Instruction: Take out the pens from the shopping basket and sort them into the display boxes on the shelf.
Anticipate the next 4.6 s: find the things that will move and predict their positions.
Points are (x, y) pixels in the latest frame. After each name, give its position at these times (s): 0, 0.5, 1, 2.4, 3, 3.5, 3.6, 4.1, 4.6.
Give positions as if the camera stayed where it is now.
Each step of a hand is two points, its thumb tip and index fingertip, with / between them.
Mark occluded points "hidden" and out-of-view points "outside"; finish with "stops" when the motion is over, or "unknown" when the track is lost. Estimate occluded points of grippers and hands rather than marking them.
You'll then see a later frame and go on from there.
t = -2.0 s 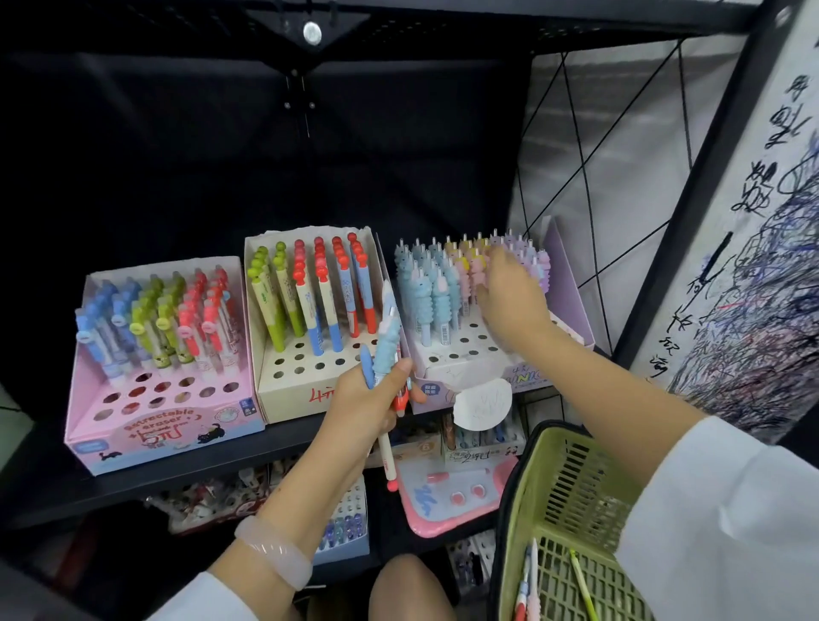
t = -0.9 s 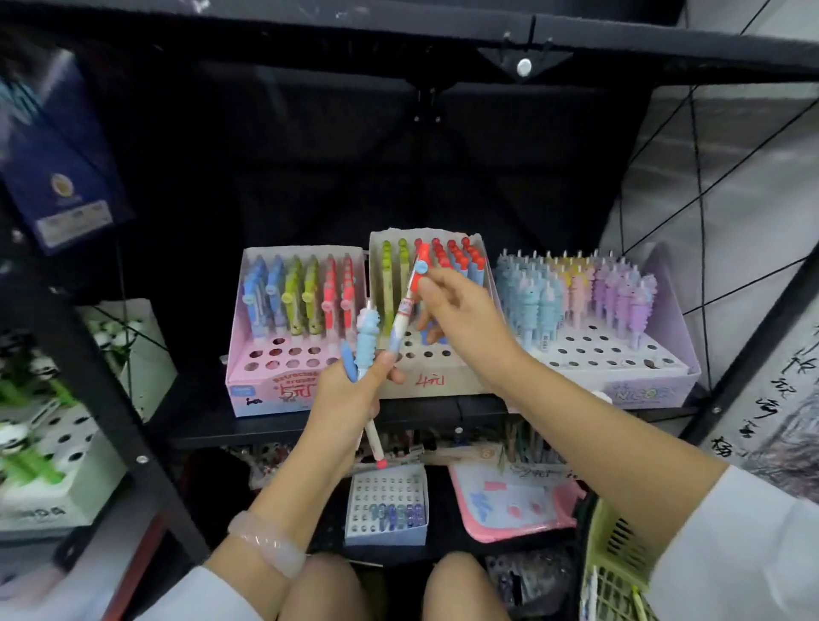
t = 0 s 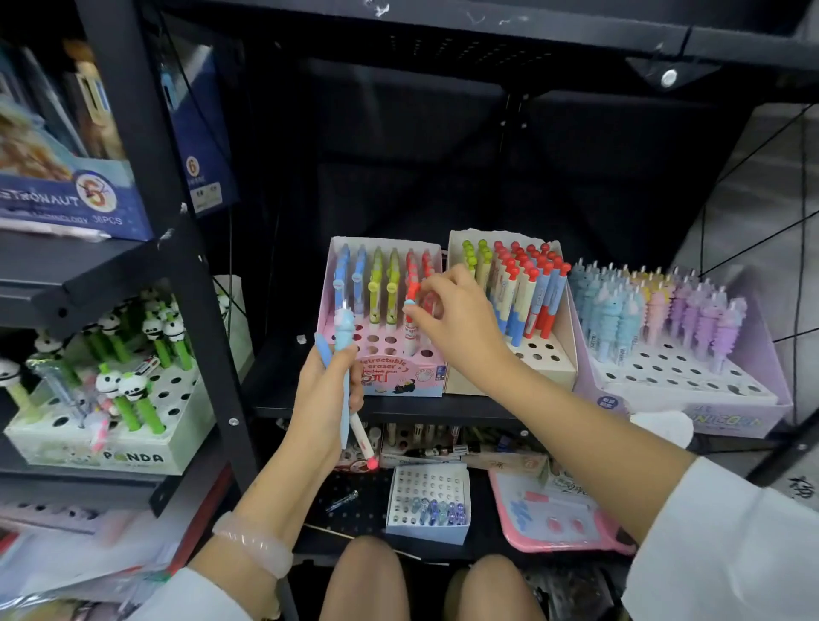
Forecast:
light blue unicorn pen: (344, 359) (406, 343) (633, 309) hidden hidden hidden hidden hidden hidden
blue and cream pen with red ball top: (348, 403) (397, 394) (528, 401) (577, 338) (567, 279) (522, 303) (509, 315) stops
left hand: (352, 344)/(358, 348) (409, 333)/(413, 356) (527, 344)/(542, 355) (534, 336)/(524, 342) (487, 338)/(497, 321) (473, 343)/(486, 314) (472, 346)/(486, 316) (583, 435)/(598, 408) (768, 604)/(787, 584)
right hand: (405, 300)/(416, 288) (420, 308)/(411, 303) (664, 272)/(665, 271) (622, 348)/(614, 336) (566, 271)/(571, 280) (518, 301)/(527, 309) (504, 320)/(512, 327) (594, 412)/(580, 404) outside

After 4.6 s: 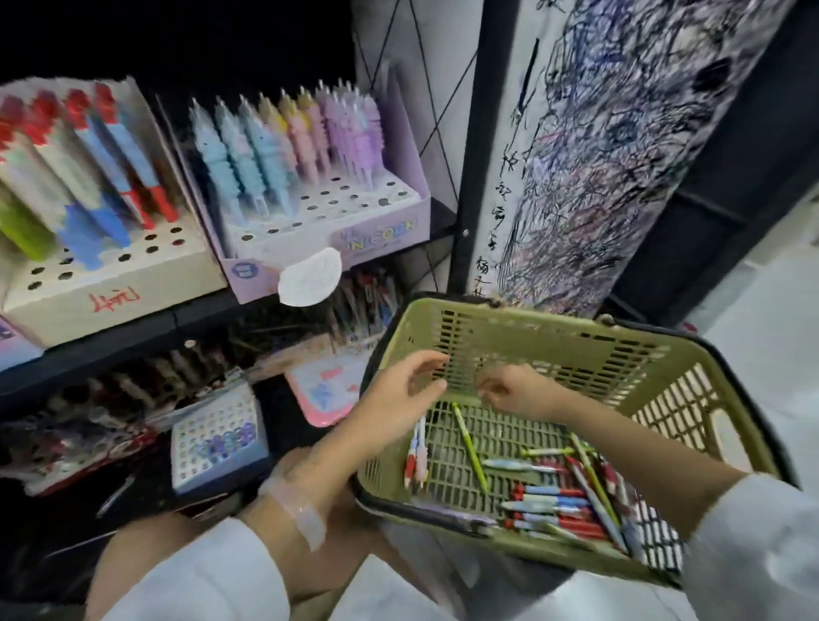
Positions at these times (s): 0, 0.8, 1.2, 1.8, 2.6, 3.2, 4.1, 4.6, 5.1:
green pen with ball top: (470, 447) (440, 480) (426, 495) (432, 442) (444, 336) (329, 354) outside outside outside
blue and white eraser pen: hidden hidden hidden hidden (417, 308) (288, 275) outside outside outside
pink unicorn pen with yellow top: hidden hidden hidden hidden (432, 328) (324, 329) outside outside outside
light blue unicorn pen: hidden (455, 484) hidden hidden (438, 380) (303, 403) outside outside outside
purple unicorn pen: hidden (438, 520) (438, 520) (438, 520) (412, 334) (290, 316) outside outside outside
left hand: (445, 379)/(454, 356) (445, 376)/(458, 359) (439, 363)/(456, 350) (441, 385)/(458, 374) (430, 328)/(442, 337) (311, 311)/(330, 299) outside outside outside
right hand: (481, 390)/(474, 391) (414, 446)/(435, 428) (405, 451)/(404, 465) (461, 536)/(463, 524) (411, 332)/(394, 324) (319, 301)/(301, 334) outside outside outside

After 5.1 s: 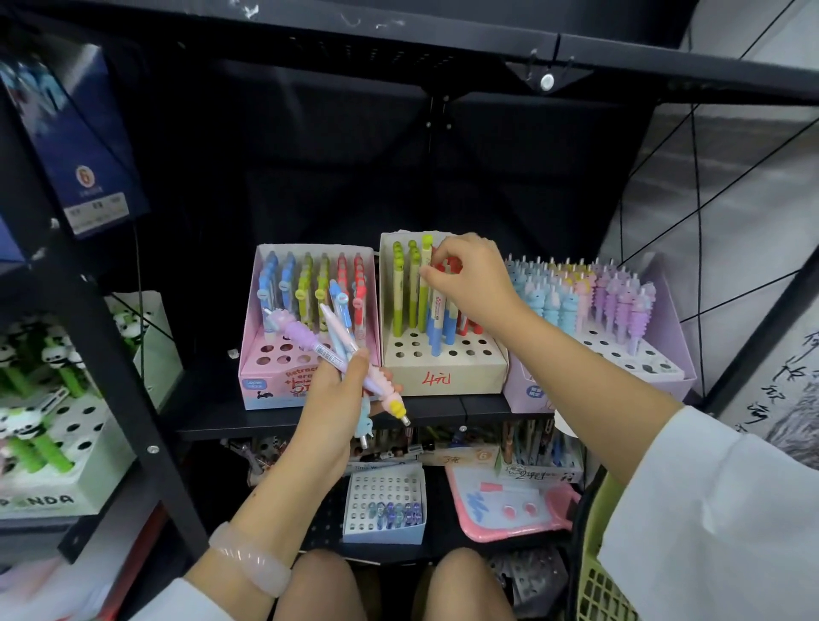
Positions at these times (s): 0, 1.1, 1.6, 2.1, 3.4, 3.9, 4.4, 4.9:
blue and white eraser pen: (343, 318) (360, 315) (414, 313) (475, 269) hidden hidden hidden hidden
pink unicorn pen with yellow top: (366, 365) (379, 367) (419, 371) (419, 383) (253, 376) (294, 350) (465, 330) (608, 303)
light blue unicorn pen: (356, 391) (367, 399) (398, 380) (403, 382) (237, 379) (274, 366) (402, 363) (529, 360)
purple unicorn pen: (315, 343) (323, 339) (367, 331) (372, 336) (197, 351) (232, 343) (377, 340) (504, 347)
left hand: (359, 350)/(371, 349) (374, 348)/(385, 348) (420, 348)/(428, 352) (420, 359)/(429, 363) (247, 357)/(269, 356) (280, 340)/(296, 324) (422, 356)/(431, 376) (548, 366)/(547, 387)
right hand: (421, 266)/(430, 271) (420, 262)/(412, 244) (419, 273)/(410, 263) (507, 217)/(495, 214) (277, 282)/(280, 255) (307, 390)/(312, 332) (483, 285)/(480, 314) (632, 269)/(634, 269)

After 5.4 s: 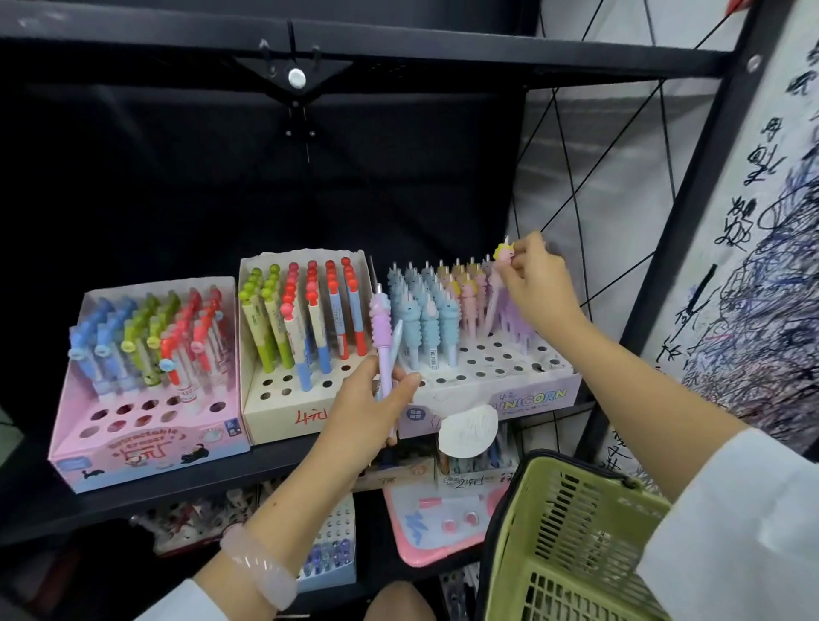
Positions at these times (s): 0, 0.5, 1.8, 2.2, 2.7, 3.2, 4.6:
light blue unicorn pen: (393, 361) (400, 363) (428, 357) (451, 322) (428, 336) (416, 345) hidden
purple unicorn pen: (384, 346) (390, 351) (371, 349) (348, 346) (347, 349) (359, 345) (540, 316)
left hand: (413, 368)/(405, 383) (417, 373)/(413, 386) (379, 366)/(399, 365) (357, 365)/(373, 379) (349, 376)/(365, 388) (364, 371)/(376, 382) (492, 383)/(504, 359)
right hand: (498, 256)/(510, 251) (492, 266)/(505, 255) (438, 338)/(439, 304) (445, 316)/(451, 301) (427, 325)/(437, 333) (413, 339)/(421, 326) (539, 322)/(547, 331)

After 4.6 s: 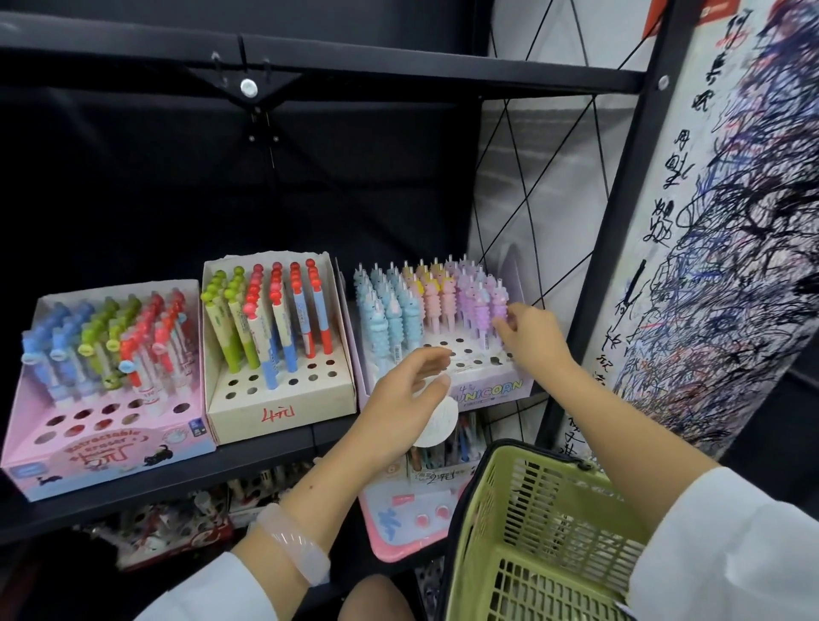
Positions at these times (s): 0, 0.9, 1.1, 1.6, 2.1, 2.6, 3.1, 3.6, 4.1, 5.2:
pink and white eraser pen: hidden hidden hidden hidden (562, 454) (470, 397) (369, 380) (198, 423) (144, 343) (149, 359)
red and light blue pen with red ball top: hidden hidden hidden hidden (549, 453) (449, 403) (246, 365) (113, 345) outside (204, 369)
blue and cream pen with red ball top: hidden hidden hidden hidden hidden hidden (266, 384) (141, 371) (24, 402) (161, 394)
red and light blue pen with red ball top: hidden hidden hidden hidden hidden hidden (283, 396) (159, 384) (45, 414) (132, 376)
red and light blue pen with red ball top: hidden hidden hidden hidden (534, 470) (434, 421) (242, 383) (109, 368) outside (117, 378)
green and white eraser pen: hidden hidden hidden hidden (542, 512) (447, 452) (269, 427) (140, 411) (22, 453) (126, 432)
left hand: (449, 372)/(459, 349) (573, 594)/(581, 576) (568, 586)/(577, 570) (565, 577)/(574, 561) (564, 539)/(554, 506) (466, 466)/(462, 468) (299, 404)/(314, 412) (173, 400)/(178, 420) (57, 420)/(72, 431) (163, 416)/(174, 416)
right hand: (497, 317)/(505, 325) outside outside outside (521, 462)/(524, 467) (454, 373)/(421, 398) (386, 348)/(379, 374) (186, 421)/(183, 411) (153, 302)/(153, 300) (217, 329)/(212, 346)

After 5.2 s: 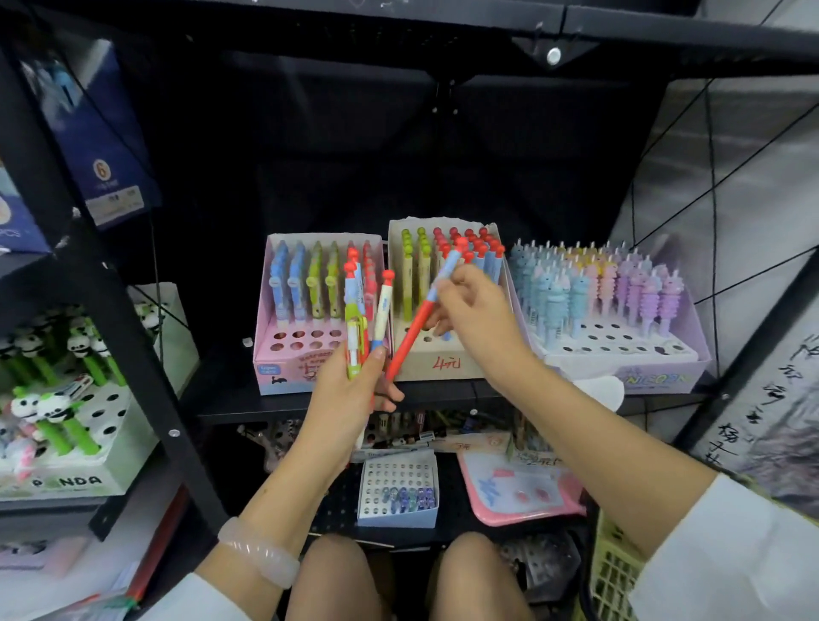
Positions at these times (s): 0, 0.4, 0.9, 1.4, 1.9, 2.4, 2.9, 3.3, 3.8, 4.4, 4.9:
red and light blue pen with red ball top: (426, 310) (513, 270) (481, 290) hidden hidden hidden hidden (479, 291) stops
blue and cream pen with red ball top: (381, 327) (407, 341) (409, 341) (448, 312) (473, 291) (471, 295) (468, 298) stops
red and light blue pen with red ball top: (361, 307) (394, 303) (393, 307) (406, 308) (409, 306) (443, 309) (482, 300) (521, 274) (497, 290) stops
red and light blue pen with red ball top: (351, 307) (386, 306) (384, 307) (395, 307) (394, 312) (423, 316) (454, 320) (427, 326) (435, 317) (510, 284) (516, 291)
green and white eraser pen: (353, 352) (383, 350) (385, 350) (392, 351) (386, 353) (408, 349) (435, 351) (415, 359) (414, 350) (421, 354) (430, 348)
left hand: (379, 345)/(389, 347) (407, 342)/(418, 347) (410, 341)/(413, 328) (418, 341)/(426, 337) (408, 341)/(420, 341) (432, 339)/(442, 338) (461, 344)/(472, 351) (435, 343)/(445, 344) (436, 340)/(450, 341) (444, 347)/(454, 356) (431, 356)/(441, 362)
right hand: (435, 278)/(432, 291) (513, 257)/(522, 259) (478, 290)/(486, 293) (449, 282)/(451, 297) (471, 283)/(478, 296) (446, 298)/(444, 302) (474, 294)/(472, 305) (518, 259)/(519, 265) (489, 300)/(497, 318) (511, 269)/(507, 275) (511, 289)/(513, 298)

